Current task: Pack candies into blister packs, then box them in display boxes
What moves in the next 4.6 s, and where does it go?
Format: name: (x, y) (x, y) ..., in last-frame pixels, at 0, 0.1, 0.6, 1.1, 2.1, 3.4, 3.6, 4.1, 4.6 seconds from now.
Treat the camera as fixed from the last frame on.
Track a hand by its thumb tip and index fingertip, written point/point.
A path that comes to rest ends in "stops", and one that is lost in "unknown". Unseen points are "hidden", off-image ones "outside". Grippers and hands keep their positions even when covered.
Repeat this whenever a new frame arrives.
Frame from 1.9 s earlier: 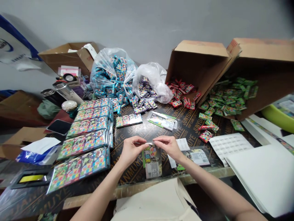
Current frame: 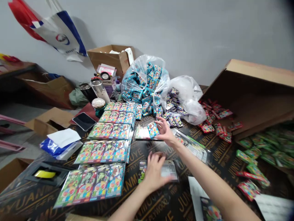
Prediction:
clear candy sleeve with printed card: (160, 171) (161, 172) (163, 180) (163, 177) (163, 176) (168, 181) (168, 178) (166, 178) (169, 184)
blue candy packet: (153, 130) (163, 139) (185, 174) (192, 168) hidden hidden hidden hidden hidden
purple candy packet: hidden hidden hidden hidden (181, 122) (190, 183) (187, 174) hidden hidden
red candy packet: hidden hidden hidden hidden hidden hidden hidden (214, 128) (194, 173)
left hand: (175, 178)/(168, 155) (161, 157)/(162, 151) (189, 178)/(189, 174) (175, 190)/(177, 161) (169, 188)/(174, 162) (171, 190)/(176, 162) (172, 184)/(173, 156) (166, 187)/(173, 164) (193, 170)/(193, 172)
right hand: (155, 137)/(158, 117) (168, 150)/(168, 126) (188, 192)/(190, 161) (196, 177)/(193, 158) (182, 127)/(184, 117) (191, 198)/(189, 168) (190, 194)/(194, 163) (209, 128)/(220, 121) (197, 192)/(203, 157)

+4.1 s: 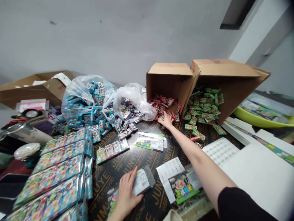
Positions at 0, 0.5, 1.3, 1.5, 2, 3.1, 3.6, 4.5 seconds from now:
clear candy sleeve with printed card: (131, 187) (124, 193) (133, 191) (131, 188) (132, 187) (129, 191) (129, 189) (141, 214)
red candy packet: (162, 118) (143, 167) (152, 179) (147, 172) hidden hidden hidden hidden
green candy packet: hidden hidden hidden hidden hidden (152, 169) (138, 162) hidden
left hand: (137, 195)/(137, 168) (142, 165)/(146, 166) (139, 198)/(134, 169) (139, 189)/(133, 165) (139, 189)/(135, 167) (139, 197)/(135, 167) (139, 187)/(126, 164) (134, 177)/(133, 178)
right hand: (159, 120)/(164, 111) (146, 183)/(147, 150) (155, 193)/(150, 159) (152, 184)/(151, 157) unknown

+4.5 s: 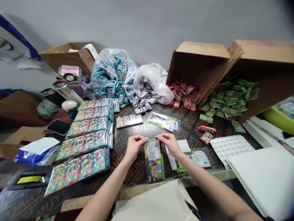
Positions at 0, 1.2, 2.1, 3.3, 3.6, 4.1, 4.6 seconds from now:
clear candy sleeve with printed card: (154, 160) (158, 161) (157, 160) (153, 161) (144, 156) (151, 151) (148, 164)
left hand: (149, 140)/(147, 141) (155, 143)/(156, 144) (153, 143)/(160, 141) (149, 142)/(150, 139) (146, 168)/(155, 151) (155, 151)/(160, 143) (147, 148)/(146, 144)
right hand: (158, 138)/(157, 138) (178, 142)/(177, 143) (179, 141)/(179, 142) (164, 133)/(163, 128) (173, 143)/(175, 142) (175, 142)/(173, 142) (154, 142)/(154, 135)

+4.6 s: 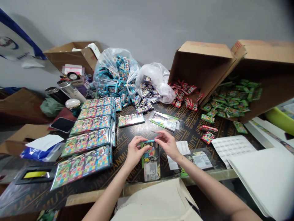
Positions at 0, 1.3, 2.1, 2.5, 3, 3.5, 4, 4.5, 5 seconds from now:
clear candy sleeve with printed card: (151, 161) (150, 161) (132, 119) (132, 117) stops
clear candy sleeve with printed card: (164, 121) (164, 121) (169, 121) (156, 119) (145, 151) (146, 158) (147, 151) (154, 143) (154, 159)
left hand: (150, 146)/(148, 142) (150, 147)/(148, 141) (137, 123)/(138, 116) (156, 126)/(151, 116) (148, 146)/(154, 140) (146, 146)/(150, 144) (143, 141)/(143, 148) (151, 149)/(152, 143) (145, 140)/(147, 136)
right hand: (156, 140)/(157, 133) (150, 134)/(151, 130) (172, 127)/(170, 120) (165, 131)/(160, 120) (151, 140)/(155, 134) (150, 143)/(149, 127) (149, 142)/(146, 137) (155, 131)/(156, 127) (156, 136)/(155, 137)

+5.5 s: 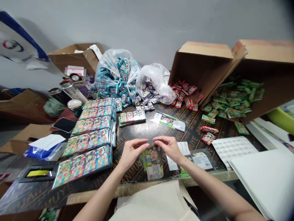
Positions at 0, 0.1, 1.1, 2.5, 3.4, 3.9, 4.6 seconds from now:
clear candy sleeve with printed card: (153, 163) (154, 163) (150, 162) (141, 145) (137, 146) (142, 161) (141, 151)
blue candy packet: hidden hidden hidden hidden (153, 136) (155, 137) (160, 141)
bunch of blue candy packets: hidden hidden hidden (124, 104) (148, 130) stops
left hand: (149, 146)/(150, 144) (149, 151)/(150, 146) (149, 145)/(150, 146) (141, 139)/(141, 140) (121, 146)/(118, 144) (150, 171)/(151, 149) (148, 158)/(148, 139)
right hand: (157, 143)/(153, 142) (157, 145)/(153, 144) (146, 125)/(143, 121) (129, 105)/(123, 103) (157, 151)/(150, 140) (152, 143)/(156, 128) (162, 151)/(164, 131)

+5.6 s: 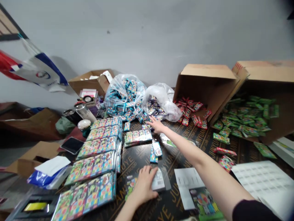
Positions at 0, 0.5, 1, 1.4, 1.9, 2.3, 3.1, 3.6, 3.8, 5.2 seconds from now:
clear candy sleeve with printed card: (148, 183) (148, 179) (148, 179) (149, 182) (149, 179) (150, 176) (148, 182) (160, 167) (164, 173) (151, 179)
purple candy packet: hidden (157, 130) (162, 158) (172, 161) (168, 176) hidden hidden hidden hidden hidden
red candy packet: hidden hidden hidden hidden hidden hidden (190, 127) (179, 150) (180, 163) hidden
left hand: (157, 196)/(158, 169) (154, 159)/(152, 151) (161, 157)/(161, 159) (163, 191)/(159, 166) (157, 190)/(155, 162) (157, 185)/(154, 160) (157, 195)/(156, 167) (167, 176)/(161, 153) (173, 184)/(167, 159) (161, 181)/(156, 163)
right hand: (155, 131)/(147, 122) (160, 134)/(157, 127) (168, 162)/(158, 148) (173, 170)/(172, 151) (173, 194)/(167, 161) (174, 150)/(175, 138) (188, 134)/(186, 125) (181, 157)/(178, 135) (183, 176)/(178, 149) unknown

